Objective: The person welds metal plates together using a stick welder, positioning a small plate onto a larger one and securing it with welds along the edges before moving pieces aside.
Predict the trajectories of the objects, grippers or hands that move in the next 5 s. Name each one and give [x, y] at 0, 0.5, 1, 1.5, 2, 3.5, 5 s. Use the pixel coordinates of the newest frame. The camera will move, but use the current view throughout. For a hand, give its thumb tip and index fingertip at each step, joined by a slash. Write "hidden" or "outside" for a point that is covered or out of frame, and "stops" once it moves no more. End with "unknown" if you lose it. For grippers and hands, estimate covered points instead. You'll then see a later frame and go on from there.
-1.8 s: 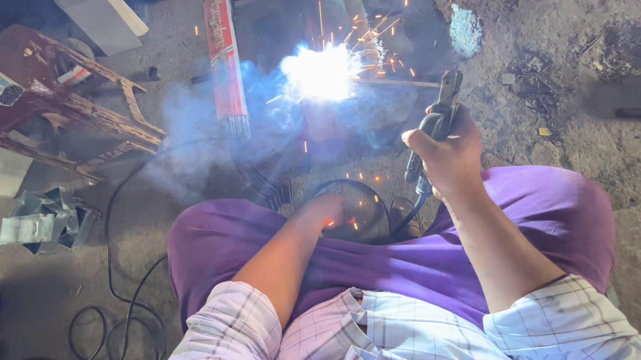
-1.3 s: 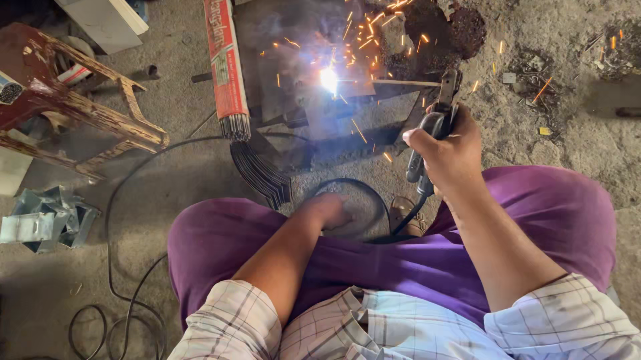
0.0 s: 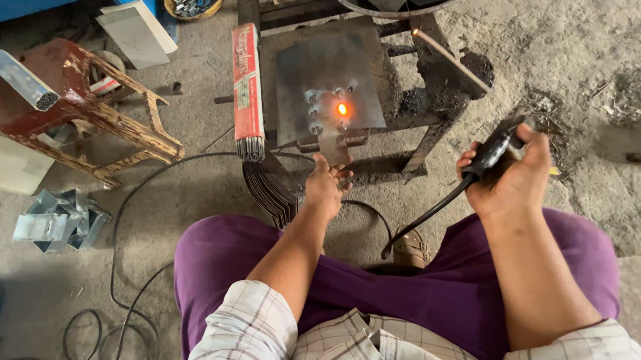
black electrode holder with welding rod: [498, 145] [482, 137] [460, 128] [451, 128] [448, 123] [445, 124] [490, 121]
steel plate with welded bent bracket: [330, 88] [350, 114] [357, 112] stops
left hand: [318, 154]/[341, 159] [281, 154]/[299, 166] [283, 141]/[289, 150] [290, 165]/[291, 160] [292, 159]/[292, 160] [290, 161]/[286, 159] [286, 158]/[290, 155]
right hand: [523, 128]/[490, 139] [484, 140]/[482, 141] [439, 155]/[477, 112] [431, 152]/[465, 119] [434, 152]/[453, 114] [427, 152]/[448, 113] [469, 136]/[502, 107]

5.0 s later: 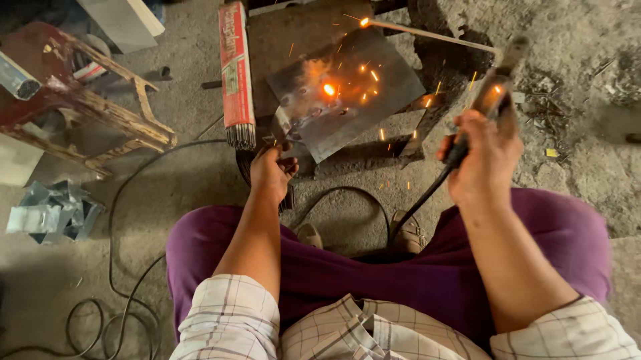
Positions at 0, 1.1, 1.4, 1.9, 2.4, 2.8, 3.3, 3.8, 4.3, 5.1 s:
black electrode holder with welding rod: [488, 102] outside stops
steel plate with welded bent bracket: [345, 94] [506, 31] outside outside [628, 283] [570, 286] [580, 268] [567, 290] [593, 265] [521, 247]
left hand: [278, 147]/[281, 143] outside/[435, 11] outside [464, 59]/[462, 103] [345, 90]/[349, 107] [343, 91]/[346, 108] [339, 98]/[342, 111] [351, 95]/[352, 107] [336, 94]/[338, 106] [307, 102]/[306, 111]
right hand: [466, 118]/[499, 87] outside outside outside [636, 293]/[607, 288] [586, 300]/[566, 298] [587, 276]/[575, 274] [566, 300]/[552, 301] [594, 271]/[580, 268] [508, 252]/[484, 245]

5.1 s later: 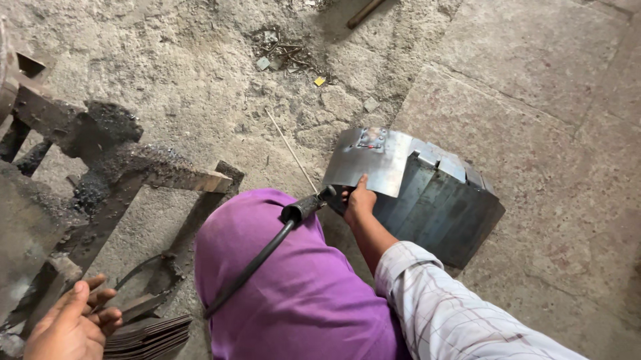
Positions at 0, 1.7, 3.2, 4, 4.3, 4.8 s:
curved blue-grey steel plate: hidden hidden outside [47, 274] [25, 295] [25, 295]
left hand: [79, 285]/[96, 281] outside outside [104, 325]/[85, 304] [8, 260]/[2, 258] outside
right hand: [367, 174]/[351, 185] [316, 176]/[308, 156] outside [129, 269]/[125, 265] [127, 290]/[122, 285] [120, 304]/[119, 303]

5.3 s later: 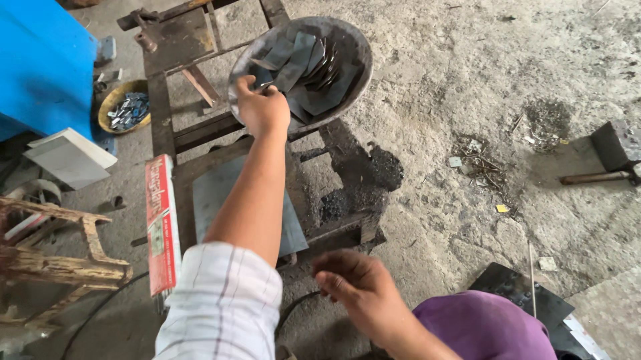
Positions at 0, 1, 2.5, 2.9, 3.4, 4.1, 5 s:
small bent steel bracket: [262, 87] [252, 164] [248, 251] [248, 250] [247, 252] [250, 248] [253, 247]
left hand: [269, 91]/[249, 81] [256, 180]/[259, 175] [259, 261]/[255, 257] [257, 261]/[251, 255] [256, 265]/[252, 258] [258, 260]/[252, 254] [260, 260]/[255, 253]
right hand: [321, 277]/[313, 271] [335, 257]/[329, 252] outside outside [615, 348]/[575, 357] [620, 337]/[563, 349] [424, 301]/[453, 261]

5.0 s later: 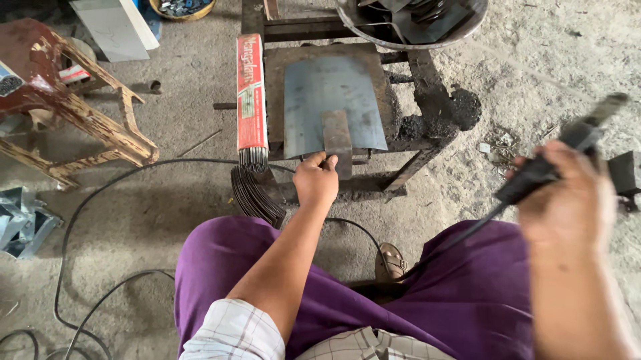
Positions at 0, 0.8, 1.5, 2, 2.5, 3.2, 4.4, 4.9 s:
black electrode holder with welding rod: [561, 152] [435, 161] [431, 165] [434, 165] stops
right hand: [546, 150]/[560, 138] [405, 190]/[455, 142] [401, 192]/[450, 147] [404, 192]/[451, 146] [405, 191]/[454, 147] [402, 192]/[451, 148] [402, 186]/[433, 147] [406, 185]/[424, 156]

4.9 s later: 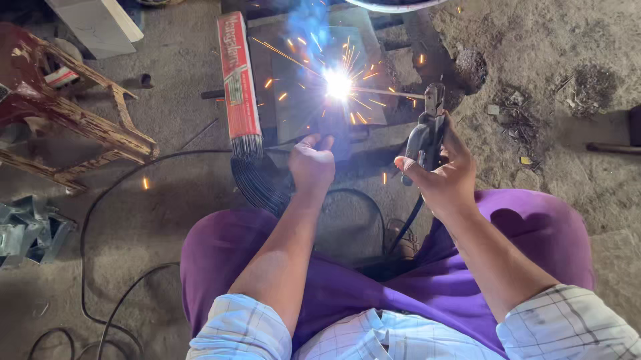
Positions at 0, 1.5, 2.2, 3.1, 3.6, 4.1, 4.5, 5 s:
black electrode holder with welding rod: [429, 136] [426, 136] [426, 140] [463, 135] [473, 144] [385, 168] [299, 223] [287, 211]
curved blue-grey steel plate: [327, 82] [327, 82] [327, 82] [327, 82] [332, 72] stops
small bent steel bracket: [335, 123] [334, 121] [334, 123] [334, 121] [339, 113] [342, 116] [342, 113] [342, 109]
left hand: [329, 138]/[320, 137] [330, 135]/[317, 133] [330, 136]/[324, 134] [330, 135]/[321, 135] [344, 143]/[315, 143] [355, 150]/[339, 159] [354, 152]/[334, 160] [355, 147]/[338, 155]
right hand: [401, 160]/[419, 125] [399, 161]/[418, 130] [399, 165]/[427, 124] [438, 134]/[454, 119] [504, 114]/[480, 128] [383, 186]/[398, 142] [312, 244]/[297, 209] [301, 238]/[288, 199]

